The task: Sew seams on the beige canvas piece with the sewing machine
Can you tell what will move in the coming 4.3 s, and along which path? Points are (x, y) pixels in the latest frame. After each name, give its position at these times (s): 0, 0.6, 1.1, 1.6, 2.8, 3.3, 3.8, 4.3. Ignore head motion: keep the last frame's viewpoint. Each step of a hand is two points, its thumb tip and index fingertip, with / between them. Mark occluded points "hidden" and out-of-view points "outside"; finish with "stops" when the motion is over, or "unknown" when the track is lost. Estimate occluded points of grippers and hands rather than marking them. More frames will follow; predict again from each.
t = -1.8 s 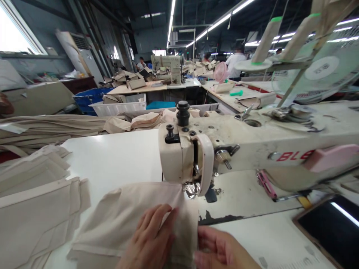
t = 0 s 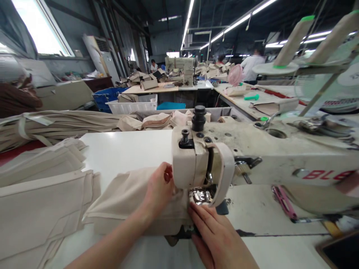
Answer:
beige canvas piece: (135, 200) (134, 200) (136, 192) (136, 193) (134, 196) (135, 189) (137, 183) (129, 202)
right hand: (201, 232)/(188, 213) (207, 242)/(187, 225) (213, 229)/(191, 206) (213, 231)/(192, 211) (213, 218)/(194, 202) (216, 219)/(202, 213) (217, 220)/(200, 208) (222, 222)/(201, 208)

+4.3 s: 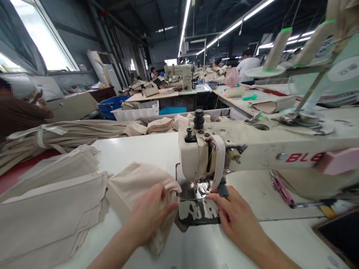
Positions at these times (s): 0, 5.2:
beige canvas piece: (143, 196) (173, 212)
left hand: (170, 198)/(163, 204) (172, 238)/(182, 247)

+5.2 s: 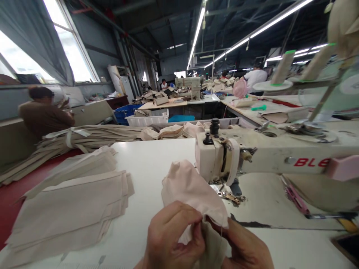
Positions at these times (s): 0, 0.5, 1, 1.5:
beige canvas piece: (194, 202) (184, 204) (181, 204) (186, 218)
left hand: (193, 222)/(203, 228) (185, 224)/(193, 230) (170, 206)/(172, 207) (162, 232)/(164, 215)

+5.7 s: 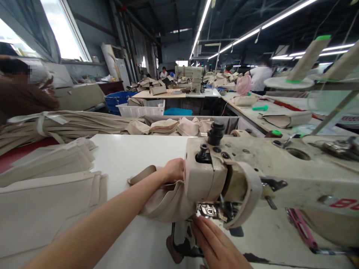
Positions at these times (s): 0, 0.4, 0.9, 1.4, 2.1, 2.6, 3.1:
beige canvas piece: (167, 198) (164, 204) (146, 222) (129, 241) (170, 266) outside outside
metal swing-away seam guide: (208, 211) (208, 211) (215, 219) (223, 228) stops

